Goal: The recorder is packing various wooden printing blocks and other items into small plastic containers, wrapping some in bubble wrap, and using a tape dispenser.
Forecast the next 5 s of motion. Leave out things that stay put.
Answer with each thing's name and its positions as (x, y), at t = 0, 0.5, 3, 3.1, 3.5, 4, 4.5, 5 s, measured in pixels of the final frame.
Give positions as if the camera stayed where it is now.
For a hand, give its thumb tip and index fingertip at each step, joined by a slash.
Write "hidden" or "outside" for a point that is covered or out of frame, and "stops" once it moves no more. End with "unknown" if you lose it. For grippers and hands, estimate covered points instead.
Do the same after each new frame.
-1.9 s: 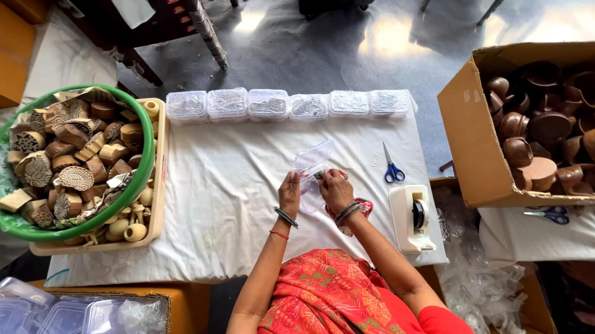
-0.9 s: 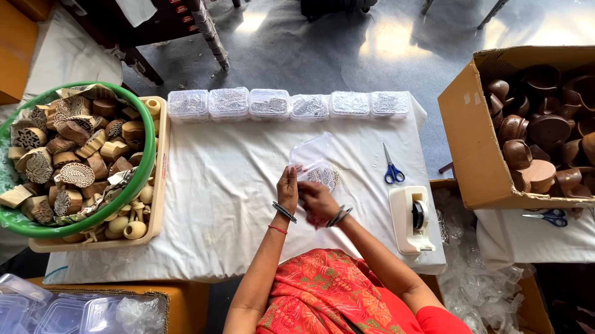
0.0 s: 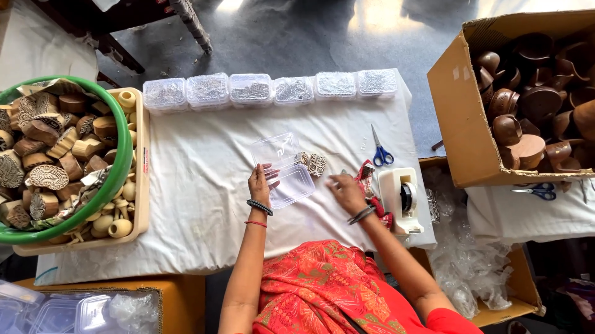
clear plastic container with hinged lid: (290, 186) (273, 181) (283, 174) (283, 174) (283, 174) (288, 175) (292, 174) (293, 170)
owl-shaped wooden printing block: (317, 164) (317, 164) (326, 168) (325, 167) (330, 163) (295, 162) (280, 168) (281, 159)
rounded carved wooden printing block: (302, 160) (302, 160) (302, 160) (302, 160) (302, 160) (302, 160) (302, 160) (315, 160)
left hand: (257, 164)/(270, 165) (253, 204)/(254, 208) unknown
right hand: (327, 185)/(330, 178) (295, 180)/(299, 185) (323, 183)/(333, 155) (323, 183)/(332, 156) (325, 177)/(339, 154) (297, 180)/(302, 152) (285, 185)/(283, 163) (317, 172)/(320, 150)

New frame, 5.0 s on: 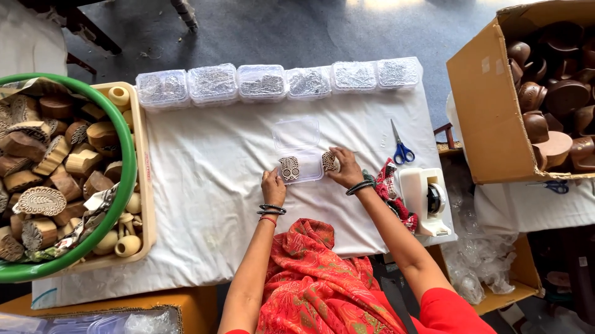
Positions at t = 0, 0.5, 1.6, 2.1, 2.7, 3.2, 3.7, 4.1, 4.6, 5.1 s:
clear plastic container with hinged lid: (301, 168) (305, 162) (306, 161) (305, 162) (304, 162) (305, 160) (305, 158) (305, 156) stops
rounded carved wooden printing block: (330, 161) (341, 164) (341, 168) (317, 158) (315, 159) (316, 153) stops
left hand: (278, 176)/(278, 166) (284, 170)/(283, 161) (288, 170)/(287, 164) (289, 171)/(287, 164) (290, 172)/(287, 165) (298, 174)/(287, 163) (297, 172)/(286, 160) (296, 169)/(286, 157) (286, 160)/(283, 148) (296, 171)/(294, 154)
right hand: (328, 171)/(330, 147) (358, 172)/(357, 151) (333, 173)/(349, 159) (310, 166)/(323, 149) (311, 167)/(318, 153) (324, 161)/(327, 153) (328, 130)/(331, 119) (321, 119)/(325, 109) (329, 158)/(331, 149) (329, 160)/(330, 152)

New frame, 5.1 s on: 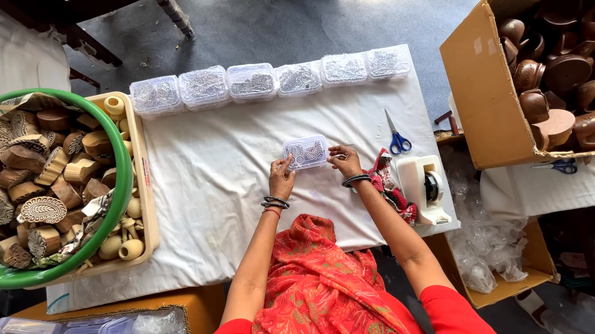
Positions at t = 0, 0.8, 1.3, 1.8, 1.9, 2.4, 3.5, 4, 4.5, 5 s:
clear plastic container with hinged lid: (306, 153) (306, 155) (306, 154) (304, 152) (304, 152) (304, 151) (316, 146) stops
left hand: (295, 171)/(292, 154) (298, 174)/(292, 156) (298, 174)/(292, 157) (298, 172)/(292, 155) (297, 172)/(291, 154) (296, 171)/(291, 153) (302, 173)/(295, 154) (303, 171)/(295, 154) (302, 169)/(292, 150) (305, 178)/(290, 160)
right hand: (328, 158)/(328, 150) (327, 159)/(328, 151) (327, 160)/(329, 151) (327, 158)/(328, 150) (326, 158)/(327, 149) (326, 158)/(327, 149) (341, 173)/(340, 168) (351, 186)/(348, 180) (452, 215)/(451, 213) (457, 222)/(461, 216)

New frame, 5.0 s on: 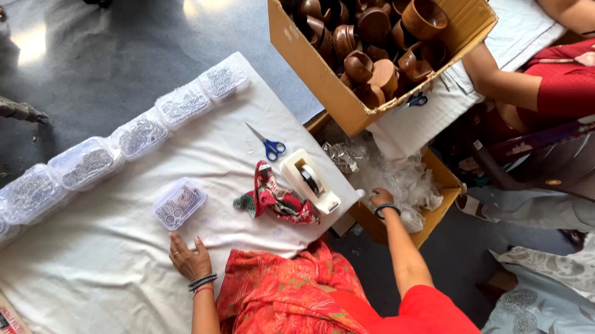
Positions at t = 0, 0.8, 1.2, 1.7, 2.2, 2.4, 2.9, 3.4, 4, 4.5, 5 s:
sheet of clear plastic wrap: hidden hidden hidden (368, 170) (354, 178) (346, 174) (299, 181) (269, 187) (273, 202) (209, 224) (208, 226)
crumpled silver foil scrap: (340, 156) (340, 156) (351, 170) (361, 173) (377, 177) (369, 175) (405, 147) (382, 171) (378, 190) stops
left hand: (196, 238)/(169, 231) (194, 241)/(166, 239) (193, 236)/(166, 234) (206, 216)/(189, 212) (340, 164)/(342, 130) (329, 157)/(334, 135) (283, 187)/(290, 174) (248, 201)/(258, 195) (251, 208)/(261, 201) (209, 250)/(168, 226) (168, 241)/(172, 236)
right hand: (370, 195)/(372, 187) (362, 189)/(366, 167) (370, 179)/(376, 175) (370, 145)/(371, 149) (369, 147)/(363, 137) (363, 192)/(373, 158) (415, 154)/(420, 151) (381, 182)/(397, 167) (292, 205)/(288, 174) (215, 195)/(226, 198) (243, 191)/(242, 180)

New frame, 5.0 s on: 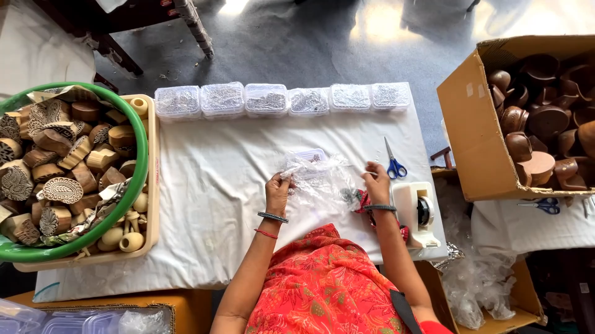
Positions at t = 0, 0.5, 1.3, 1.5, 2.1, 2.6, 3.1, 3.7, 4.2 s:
sheet of clear plastic wrap: (321, 183) (318, 199) (324, 207) (324, 201) (321, 196) (327, 202) (316, 199) (321, 198) (326, 191)
left hand: (290, 175)/(293, 173) (299, 177)/(300, 181) (312, 181)/(314, 177) (312, 186)/(307, 194) (296, 180)/(302, 183) (329, 184)/(315, 158) (309, 172)/(312, 171) (309, 178)/(308, 172) (298, 174)/(298, 177)
right hand: (362, 173)/(363, 164) (323, 174)/(322, 176) (324, 168)/(320, 169) (333, 159)/(333, 168) (344, 157)/(340, 163) (327, 161)/(329, 167) (325, 191)/(336, 166) (337, 178)/(333, 179) (349, 165)/(351, 170)

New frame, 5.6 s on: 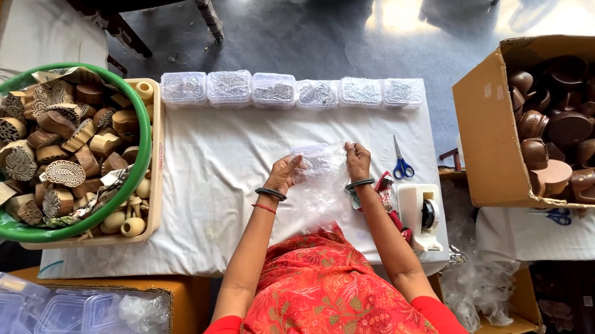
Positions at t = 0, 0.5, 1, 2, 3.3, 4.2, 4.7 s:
sheet of clear plastic wrap: (322, 186) (317, 177) (312, 177) (304, 174) stops
left hand: (300, 156)/(303, 158) (290, 153)/(294, 158) (283, 156)/(287, 150) (266, 156)/(258, 146) (311, 186)/(304, 157) (308, 187)/(305, 156) (306, 188)/(304, 156)
right hand: (348, 143)/(344, 152) (342, 146)/(341, 154) (344, 153)/(345, 145) (332, 169)/(339, 142) (317, 168)/(330, 145) (334, 146)/(335, 147) (412, 157)/(414, 154)

